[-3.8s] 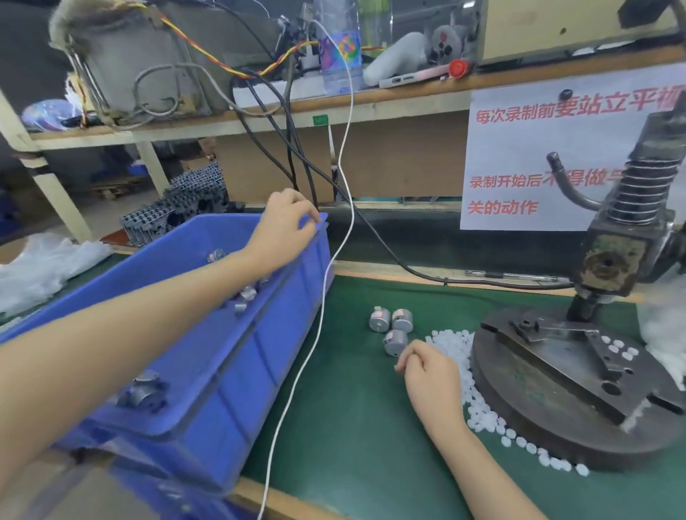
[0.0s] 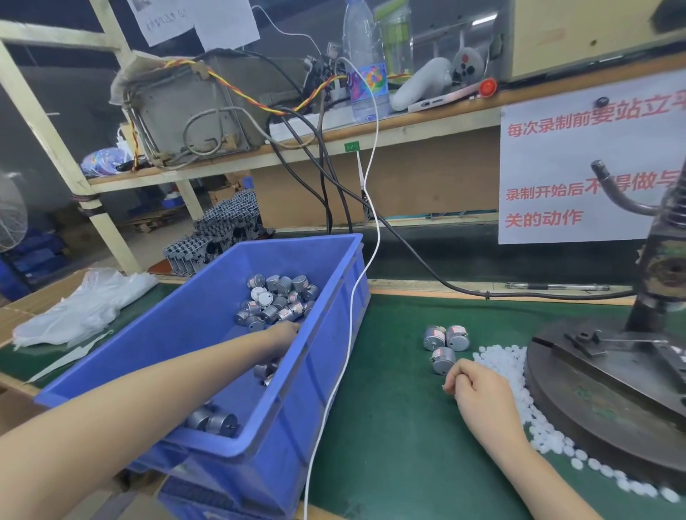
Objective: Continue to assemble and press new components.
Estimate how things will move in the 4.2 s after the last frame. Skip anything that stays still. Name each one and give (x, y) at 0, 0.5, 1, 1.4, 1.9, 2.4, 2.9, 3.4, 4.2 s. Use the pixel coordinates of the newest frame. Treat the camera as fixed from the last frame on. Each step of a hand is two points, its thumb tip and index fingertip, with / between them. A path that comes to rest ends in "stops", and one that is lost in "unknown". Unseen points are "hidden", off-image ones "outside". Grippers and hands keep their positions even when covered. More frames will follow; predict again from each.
first handful of silver motors: hidden hidden (281, 335) (320, 227) (402, 320) (414, 344) (410, 355) (392, 366) (392, 366)
right hand: (467, 380)/(448, 390) (464, 379)/(446, 389) (463, 379)/(445, 388) (462, 382)/(446, 390) (455, 381)/(441, 391) (454, 383)/(441, 392) (452, 381)/(435, 382) (414, 402)/(388, 381) (412, 413)/(400, 402)

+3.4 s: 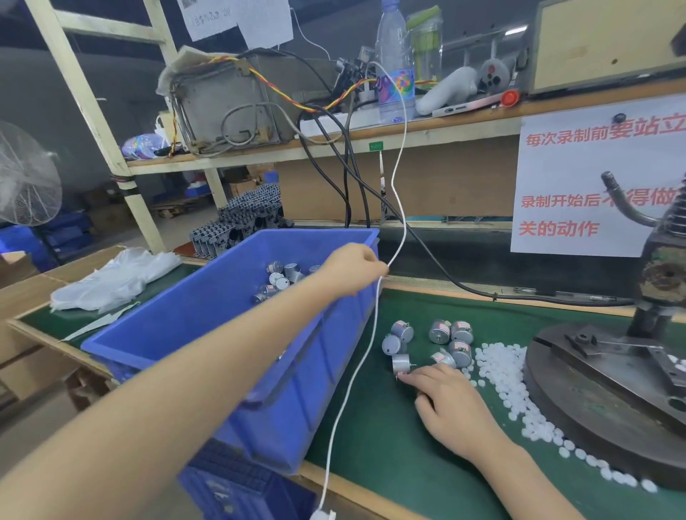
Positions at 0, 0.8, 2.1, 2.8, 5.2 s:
second handful of silver motors: (236, 375) (241, 376) (284, 249) (436, 339) (423, 344)
left hand: (381, 262)/(377, 273) (245, 405)/(240, 387) (300, 259)/(290, 245) (422, 344)/(432, 336) (331, 284)/(332, 278)
right hand: (416, 385)/(393, 365) (413, 396)/(403, 385) (418, 391)/(413, 393) (423, 384)/(415, 387) (421, 388)/(417, 394)

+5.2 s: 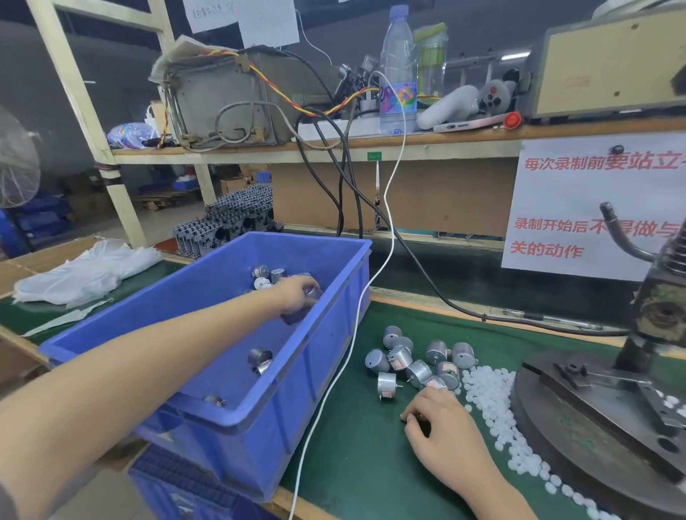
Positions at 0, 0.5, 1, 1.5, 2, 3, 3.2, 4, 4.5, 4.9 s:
third handful of silver motors: (304, 297) (425, 289) (376, 339) (357, 350) stops
fourth handful of silver motors: hidden hidden hidden hidden (272, 293) (299, 304) (289, 313) (447, 270) (432, 319) (424, 334)
left hand: (319, 295)/(320, 288) (429, 300)/(437, 285) (376, 346)/(380, 327) (313, 251)/(311, 262) (287, 304)/(271, 274) (304, 320)/(309, 306) (304, 326)/(305, 316) (472, 274)/(470, 255) (437, 334)/(438, 314) (430, 320)/(435, 313)
right hand: (406, 411)/(402, 417) (406, 405)/(401, 409) (403, 404)/(403, 411) (404, 406)/(400, 410) (409, 429)/(409, 426) (410, 419)/(410, 422) (407, 417)/(409, 423) (409, 413)/(406, 418) (406, 417)/(408, 425) (407, 419)/(410, 428)

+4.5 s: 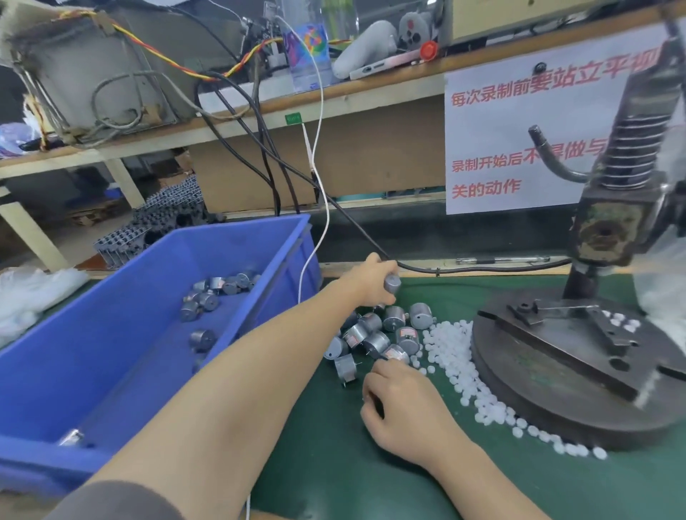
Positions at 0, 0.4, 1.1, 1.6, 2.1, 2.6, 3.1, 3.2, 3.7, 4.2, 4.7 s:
fourth handful of silver motors: (386, 285) (382, 301) (365, 302) stops
silver cylindrical motor: hidden hidden hidden (341, 370) (495, 411) (515, 407) (531, 421) (522, 427) (519, 415) (505, 418) (478, 419)
left hand: (392, 300)/(392, 278) (384, 287)/(390, 277) (365, 359)/(352, 341) (349, 378)/(333, 351) (481, 426)/(503, 385) (493, 422)/(478, 394) (481, 416)/(475, 413) (478, 413)/(473, 413) (477, 410)/(468, 413) (456, 403)/(458, 411) (443, 399)/(451, 413)
right hand: (368, 396)/(373, 402) (370, 397)/(375, 405) (412, 400)/(414, 402) (497, 436)/(491, 440) (477, 417)/(484, 367) (507, 406)/(517, 379) (506, 409)/(502, 400) (489, 425)/(498, 406) (496, 417)/(497, 376) (498, 409)/(490, 363) (475, 401)/(463, 368)

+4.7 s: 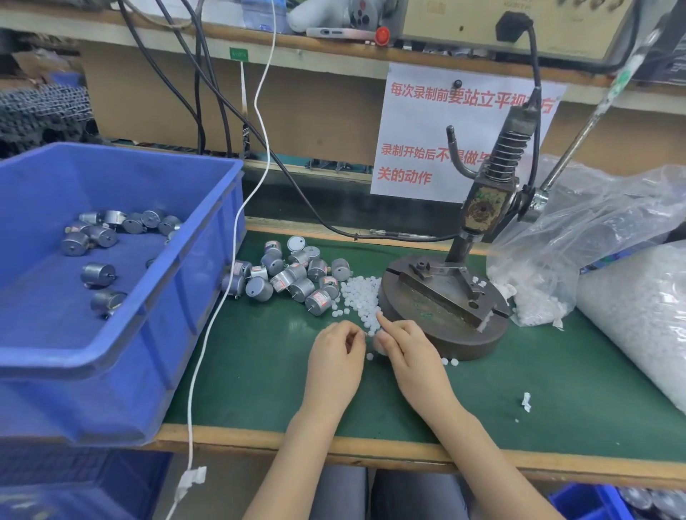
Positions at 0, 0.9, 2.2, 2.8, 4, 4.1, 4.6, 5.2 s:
silver cylindrical motor: (382, 343) (373, 347) (383, 337) (371, 339) (455, 273) stops
small white plastic gear: (357, 333) (350, 327) (378, 327) (366, 333) hidden hidden hidden hidden
left hand: (358, 329)/(363, 339) (345, 326)/(354, 333) (390, 356)/(395, 318) (377, 340)/(367, 332) (383, 343)/(379, 342) (380, 342)/(378, 342) (372, 342)/(373, 344) (370, 340)/(371, 343)
right hand: (382, 329)/(374, 307) (366, 334)/(361, 308) (383, 321)/(374, 317) (383, 364)/(357, 318) (441, 266)/(474, 278) (440, 269)/(479, 272) (440, 261)/(492, 241) (563, 165)/(566, 143)

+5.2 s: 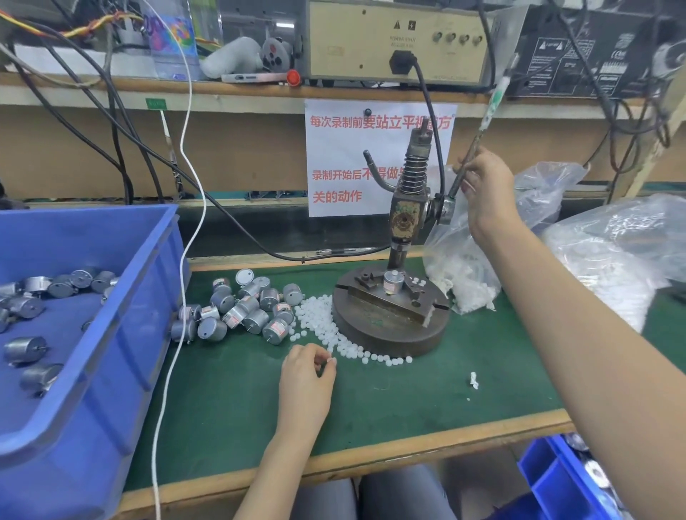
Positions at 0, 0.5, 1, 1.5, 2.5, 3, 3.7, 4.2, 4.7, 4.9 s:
silver cylindrical motor: (392, 282) (392, 282) (395, 282) (396, 290) (467, 337) stops
silver cylindrical motor: (275, 331) (275, 331) (275, 331) (275, 331) (275, 331) (279, 335) (315, 336) (328, 343) (322, 365) (320, 365)
metal press lever: (481, 134) (488, 168) (475, 133) stops
left hand: (329, 356)/(331, 358) (327, 358)/(331, 359) (326, 362)/(332, 368) (336, 364)/(342, 363) (337, 367)/(333, 368) (322, 362)/(319, 368) (327, 372)/(324, 376) (323, 371)/(324, 365) (293, 370)/(311, 357) (294, 367)/(313, 361)
right hand: (459, 174)/(459, 155) (445, 194)/(455, 194) (416, 297)/(405, 283) (386, 287)/(385, 267) (356, 336)/(353, 310) (292, 333)/(273, 315) (299, 339)/(309, 320) (322, 337)/(317, 324) (315, 353)/(306, 326) (312, 355)/(303, 328)

